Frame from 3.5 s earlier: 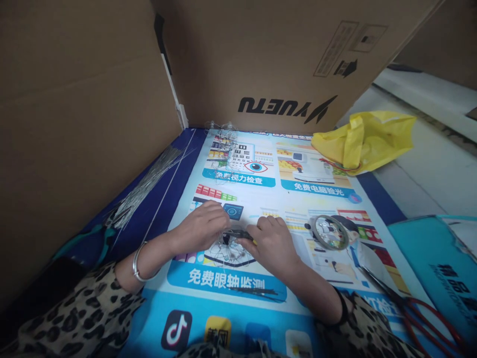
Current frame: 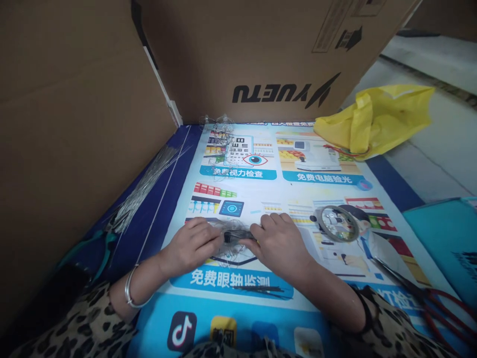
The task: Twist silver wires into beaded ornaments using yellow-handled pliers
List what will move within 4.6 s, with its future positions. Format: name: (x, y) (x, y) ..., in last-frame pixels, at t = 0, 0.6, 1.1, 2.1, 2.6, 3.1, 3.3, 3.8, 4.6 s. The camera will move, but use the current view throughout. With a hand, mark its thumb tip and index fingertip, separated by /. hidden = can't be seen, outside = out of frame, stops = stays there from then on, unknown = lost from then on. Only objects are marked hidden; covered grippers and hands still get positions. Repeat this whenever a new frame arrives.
yellow-handled pliers: (246, 235) (241, 232) (239, 235) (250, 231) (262, 236) (261, 236) (260, 234) (262, 230) (272, 228)
left hand: (214, 242)/(223, 242) (212, 243)/(219, 243) (213, 245)/(219, 245) (215, 239)/(220, 240) (219, 230)/(225, 230) (223, 228)/(227, 227) (219, 227)/(224, 228) stops
right hand: (243, 240)/(256, 236) (239, 238)/(251, 232) (237, 241)/(249, 235) (246, 237)/(258, 233) (257, 239)/(267, 236) (256, 241)/(266, 237) (256, 237)/(267, 235) (260, 233)/(267, 227) (233, 242)/(228, 227)

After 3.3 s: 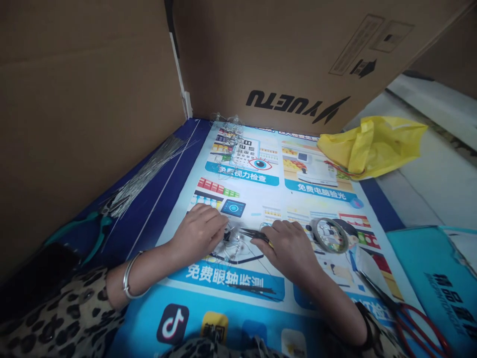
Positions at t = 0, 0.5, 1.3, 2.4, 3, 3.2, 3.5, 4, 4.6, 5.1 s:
yellow-handled pliers: (262, 237) (263, 233) (275, 232) (275, 232) (275, 232) (275, 232) (275, 232) (275, 232) (267, 233) (267, 234)
left hand: (223, 224)/(227, 226) (221, 225)/(224, 227) (222, 226)/(225, 229) (218, 229)/(224, 229) (214, 224)/(221, 226) (218, 223)/(220, 227) (216, 229)/(221, 230) (212, 226)/(220, 228) (215, 219)/(219, 223) (217, 221)/(217, 224)
right hand: (256, 239)/(266, 238) (258, 235)/(266, 230) (233, 241)/(229, 225) (236, 240)/(230, 227) (237, 240)/(231, 228) (237, 239)/(231, 226) (237, 240)/(230, 228) (237, 240)/(230, 228) (270, 248)/(265, 222) (279, 248)/(270, 229)

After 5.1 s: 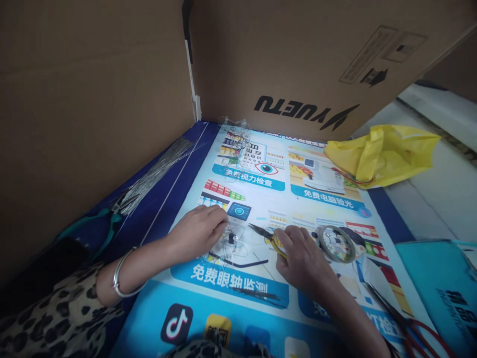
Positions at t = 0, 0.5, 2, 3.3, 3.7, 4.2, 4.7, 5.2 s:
yellow-handled pliers: (273, 239) (268, 230) (249, 228) (251, 235) (255, 238) (256, 244) stops
left hand: (223, 223)/(224, 227) (218, 224)/(225, 226) (223, 231)/(226, 235) (222, 233)/(224, 236) (223, 232)/(225, 234) (225, 233)/(227, 238) (226, 236)/(230, 239) (224, 239)/(230, 242)
right hand: (284, 253)/(275, 234) (272, 237)/(268, 230) (243, 233)/(238, 229) (244, 240)/(241, 229) (248, 247)/(247, 235) (249, 254)/(250, 242) stops

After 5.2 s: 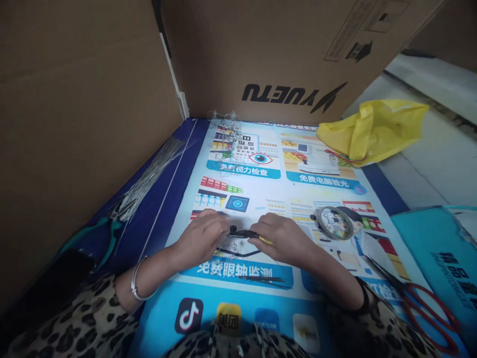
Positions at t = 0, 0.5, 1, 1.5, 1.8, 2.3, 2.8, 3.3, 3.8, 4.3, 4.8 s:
yellow-handled pliers: (256, 235) (256, 234) (256, 236) (253, 236) (254, 235) (254, 235) (254, 234) (254, 234) (254, 233) (252, 229) (260, 215)
left hand: (225, 231)/(231, 234) (225, 231)/(230, 235) (224, 234)/(230, 239) (223, 234)/(230, 240) (224, 233)/(231, 238) (225, 234)/(230, 239) (224, 232)/(229, 237) (225, 232)/(229, 236) (224, 231)/(230, 235) (223, 228)/(228, 230) (216, 216)/(218, 217)
right hand: (251, 240)/(253, 235) (252, 240)/(252, 236) (252, 242)/(252, 239) (253, 241)/(252, 239) (252, 241)/(251, 237) (252, 240)/(252, 237) (251, 239)/(251, 235) (250, 239)/(251, 236) (250, 238)/(251, 235) (250, 236)/(252, 228) (259, 225)/(258, 218)

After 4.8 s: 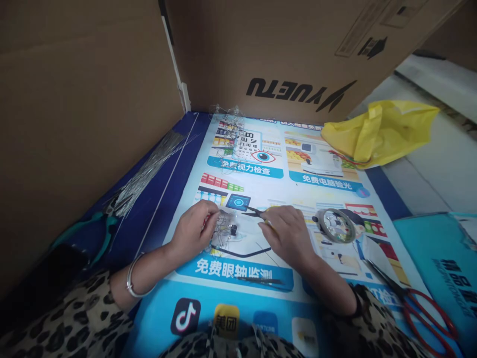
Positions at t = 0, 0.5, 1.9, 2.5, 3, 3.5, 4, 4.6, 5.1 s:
left hand: (216, 215)/(218, 216) (216, 214)/(218, 217) (215, 220)/(222, 214) (203, 223)/(210, 219) (207, 240)/(222, 237) (220, 253)/(225, 244) (220, 250)/(225, 247) stops
right hand: (261, 226)/(260, 218) (240, 237)/(238, 224) (254, 226)/(249, 228) (252, 229)/(247, 229) (251, 231)/(247, 228) (250, 232)/(248, 229) (251, 232)/(247, 230) (246, 252)/(241, 230) (240, 247)/(244, 223)

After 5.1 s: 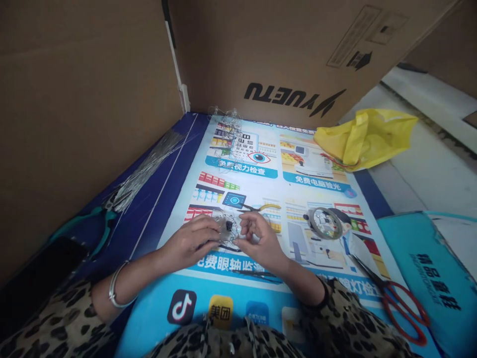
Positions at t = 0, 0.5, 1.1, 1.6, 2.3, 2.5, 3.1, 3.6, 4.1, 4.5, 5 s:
silver wire ornament with black center: (229, 228) (229, 227) (228, 227) (227, 227) (227, 226) (227, 227) (228, 227) (228, 228) (228, 229) (232, 225) (250, 212)
left hand: (217, 242)/(223, 241) (217, 243)/(222, 244) (217, 243)/(222, 246) (216, 244)/(222, 246) (215, 242)/(221, 243) (216, 242)/(222, 243) (216, 241)/(224, 240) (217, 237)/(222, 232) (219, 236)/(229, 223) (221, 233)/(232, 225) (241, 221)/(246, 213)
right hand: (235, 241)/(240, 219) (233, 238)/(239, 213) (230, 237)/(235, 205) (229, 236)/(227, 211) (232, 233)/(230, 211) (232, 233)/(230, 213) (233, 232)/(227, 217) (233, 231)/(228, 220) (233, 231)/(228, 222) (235, 229)/(231, 221) (252, 220)/(246, 209)

